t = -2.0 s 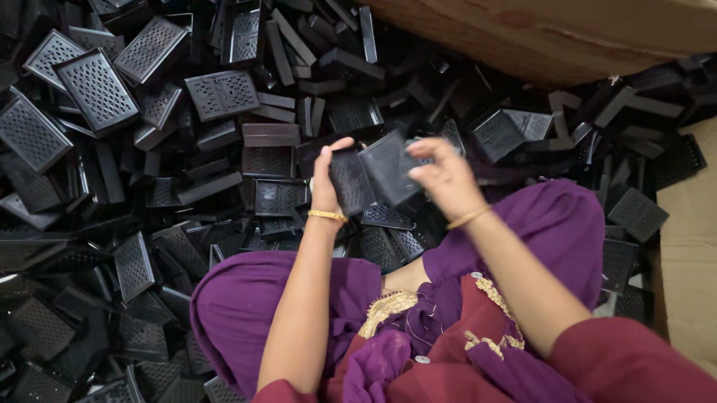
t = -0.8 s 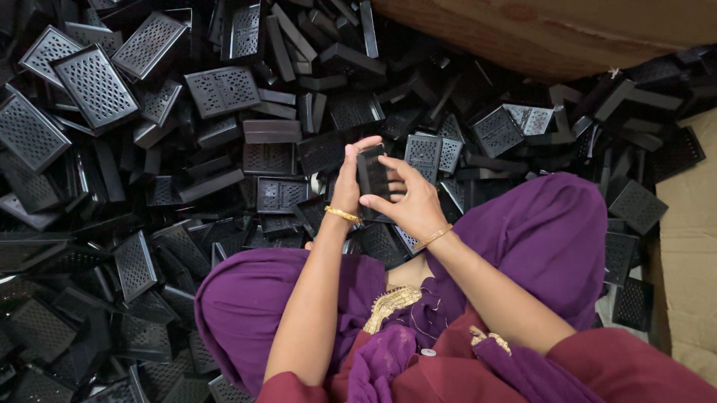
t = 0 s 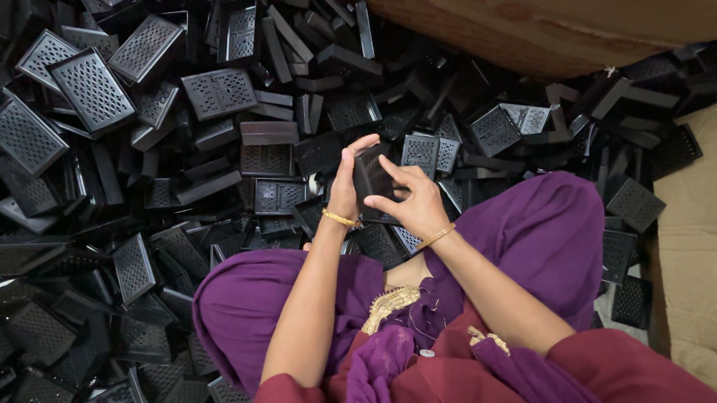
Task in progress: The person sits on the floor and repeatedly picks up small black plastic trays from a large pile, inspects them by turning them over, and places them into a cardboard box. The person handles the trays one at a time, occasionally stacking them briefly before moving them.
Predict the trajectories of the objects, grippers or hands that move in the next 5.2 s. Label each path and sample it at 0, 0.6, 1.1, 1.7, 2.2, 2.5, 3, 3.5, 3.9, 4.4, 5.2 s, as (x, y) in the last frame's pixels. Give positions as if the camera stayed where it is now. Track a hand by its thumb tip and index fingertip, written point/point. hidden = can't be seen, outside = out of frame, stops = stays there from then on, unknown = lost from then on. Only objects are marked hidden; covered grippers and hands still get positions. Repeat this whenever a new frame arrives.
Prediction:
black perforated plastic tray: (365, 179) (360, 175) (355, 177) (367, 117) hidden hidden hidden hidden hidden hidden hidden
black perforated plastic tray: (378, 176) (375, 178) (366, 177) (380, 121) hidden hidden hidden hidden hidden hidden hidden
black perforated plastic tray: hidden hidden hidden hidden (335, 146) (347, 159) (373, 154) hidden hidden hidden hidden
black perforated plastic tray: hidden hidden hidden hidden hidden hidden (429, 162) (521, 161) (526, 168) (478, 157) (437, 173)
black perforated plastic tray: hidden hidden hidden hidden hidden hidden hidden hidden hidden (398, 140) (412, 172)
left hand: (344, 149)/(373, 138) (346, 163)/(366, 129) (347, 160)/(368, 143) (319, 141)/(330, 136) (328, 167)/(325, 151) (350, 153)/(346, 150) (354, 141)/(344, 121) (412, 152)/(398, 141) (419, 148)/(405, 127) (400, 164)/(402, 116) (424, 208)/(418, 129)
right hand: (370, 204)/(382, 158) (368, 209)/(377, 156) (363, 203)/(372, 156) (390, 128)/(401, 99) unknown

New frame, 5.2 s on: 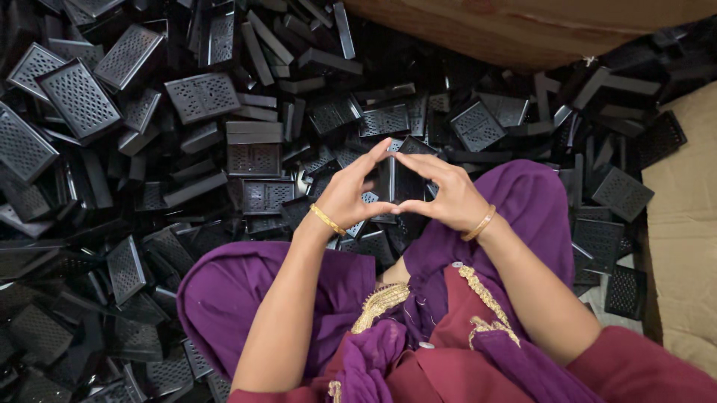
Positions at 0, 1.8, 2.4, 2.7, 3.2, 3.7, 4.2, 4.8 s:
black perforated plastic tray: hidden hidden (326, 142) (306, 148) (362, 145) (379, 156) stops
black perforated plastic tray: hidden (353, 208) (353, 208) (355, 216) (402, 153) (397, 158) (379, 146) (379, 149)
left hand: (397, 214)/(387, 137) (314, 129)/(321, 123) (331, 123)/(311, 106) (271, 121)/(285, 111) (377, 172)/(361, 109) (389, 186)/(385, 126) (340, 132)/(353, 129) (338, 136)/(359, 138)

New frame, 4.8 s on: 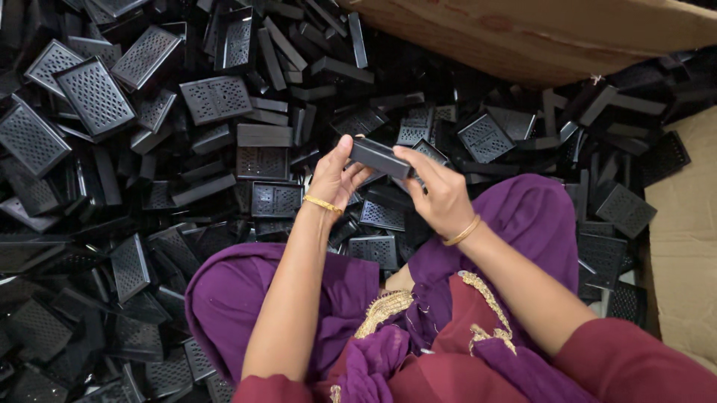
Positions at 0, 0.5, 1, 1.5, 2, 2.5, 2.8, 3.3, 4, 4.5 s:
black perforated plastic tray: hidden hidden (366, 167) (369, 158) (376, 159) (381, 157) (382, 154) (372, 146) (373, 148) (364, 153)
black perforated plastic tray: hidden hidden (582, 149) (517, 158) hidden hidden hidden hidden hidden hidden
glossy black perforated tray: (663, 158) (663, 158) (663, 158) (663, 158) (658, 132) (674, 128) (609, 141) (703, 255) hidden hidden
left hand: (344, 138)/(363, 141) (376, 191)/(386, 169) (372, 164)/(376, 156) (357, 166)/(358, 138) (363, 168)/(364, 139) (368, 168)/(369, 139) (369, 165)/(372, 134) (360, 160)/(358, 126) (357, 162)/(357, 128) (350, 165)/(347, 131)
right hand: (406, 178)/(399, 149) (525, 103)/(522, 89) (563, 162)/(593, 150) (527, 175)/(544, 149) (641, 134)/(659, 115) (647, 140)/(677, 131) (586, 149)/(599, 146) (698, 262)/(710, 256) (679, 398)/(667, 381) (588, 271)/(589, 226)

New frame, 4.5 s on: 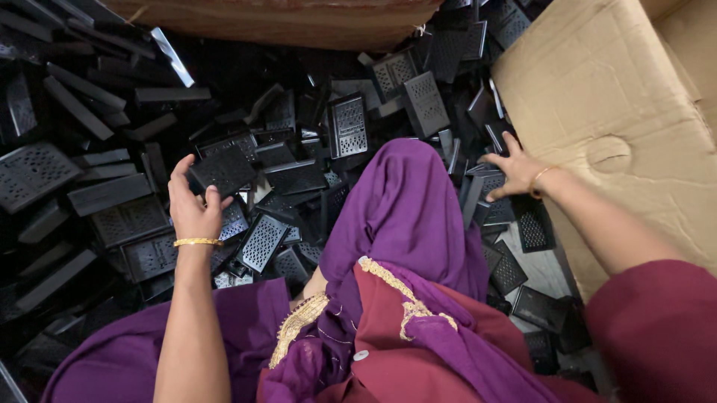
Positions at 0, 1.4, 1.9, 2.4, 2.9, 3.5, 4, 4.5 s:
black perforated plastic tray: (223, 171) (222, 171) (221, 170) (221, 170) (216, 164) (216, 166) (215, 163) (208, 158)
large black plastic tray: hidden hidden hidden hidden (453, 43) (451, 43) (463, 29) (311, 223)
left hand: (212, 188)/(192, 156) (214, 189)/(196, 157) (214, 188)/(196, 155) (214, 186)/(194, 153) (210, 184)/(189, 151) (213, 185)/(192, 152) (208, 182)/(186, 151) (205, 180)/(173, 149)
right hand: (488, 201)/(478, 159) (480, 178)/(492, 113) (486, 167)/(490, 98) (475, 149)/(482, 104) (468, 139)/(477, 80) (460, 32)/(471, 23) (464, 34)/(487, 12) (400, 99)/(395, 83)

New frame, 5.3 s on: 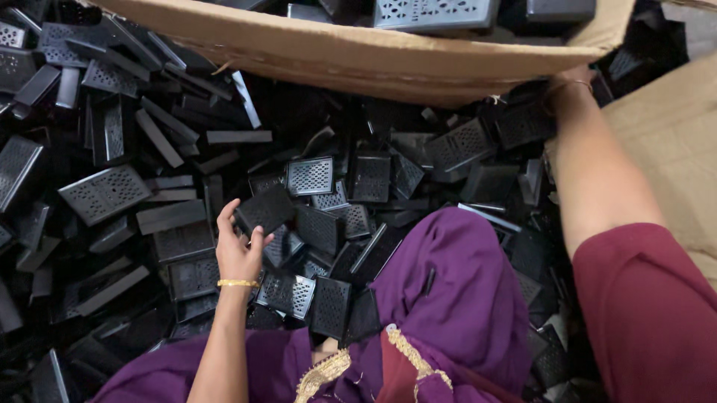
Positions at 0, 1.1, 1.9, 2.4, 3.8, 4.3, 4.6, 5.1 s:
black perforated plastic tray: (264, 210) (259, 208) (250, 208) (250, 215) (245, 211) stops
light tan cardboard box: (672, 168) (672, 168) outside outside stops
left hand: (259, 230)/(237, 200) (253, 229)/(228, 198) (244, 229)/(219, 199) (243, 235)/(218, 207) (241, 232)/(215, 204) (240, 229)/(214, 202) (241, 231)/(217, 203) (235, 229)/(209, 206)
right hand: (545, 33)/(564, 19) (548, 184)/(579, 169) (649, 202)/(653, 192) (550, 177)/(567, 160) (423, 276)/(429, 226) (552, 254)/(555, 230) (513, 267)/(536, 233) (574, 293)/(577, 257)

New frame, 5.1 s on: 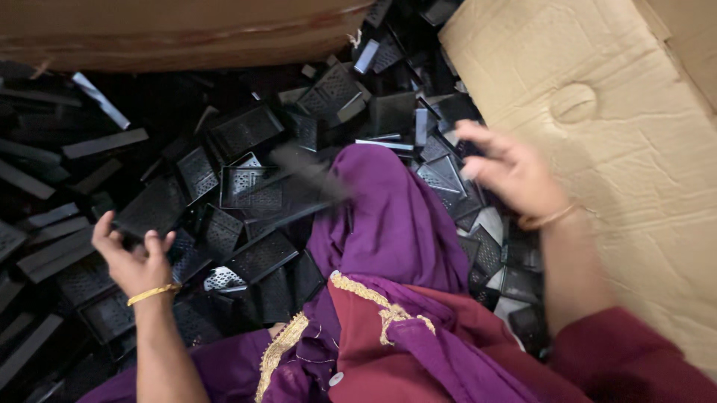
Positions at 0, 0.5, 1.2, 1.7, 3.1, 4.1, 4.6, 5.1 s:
black perforated plastic tray: (151, 209) (146, 213) (146, 215) (146, 213) (145, 215) (143, 215) (143, 215) (137, 219)
black perforated plastic tray: hidden (505, 189) (493, 175) (504, 189) hidden hidden hidden hidden
black perforated plastic tray: hidden hidden hidden hidden hidden (468, 215) (467, 209) (276, 240)
left hand: (153, 232)/(111, 216) (147, 237)/(103, 220) (147, 239)/(106, 221) (148, 239)/(107, 221) (148, 238)/(105, 223) (145, 241)/(102, 223) (144, 242)/(101, 224) (138, 241)/(91, 224)
right hand: (478, 172)/(473, 141) (504, 208)/(521, 167) (477, 179)/(506, 172) (512, 205)/(517, 194) (434, 208)/(442, 183) (467, 229)/(485, 205) (472, 227)/(475, 209) (471, 223)/(465, 197)

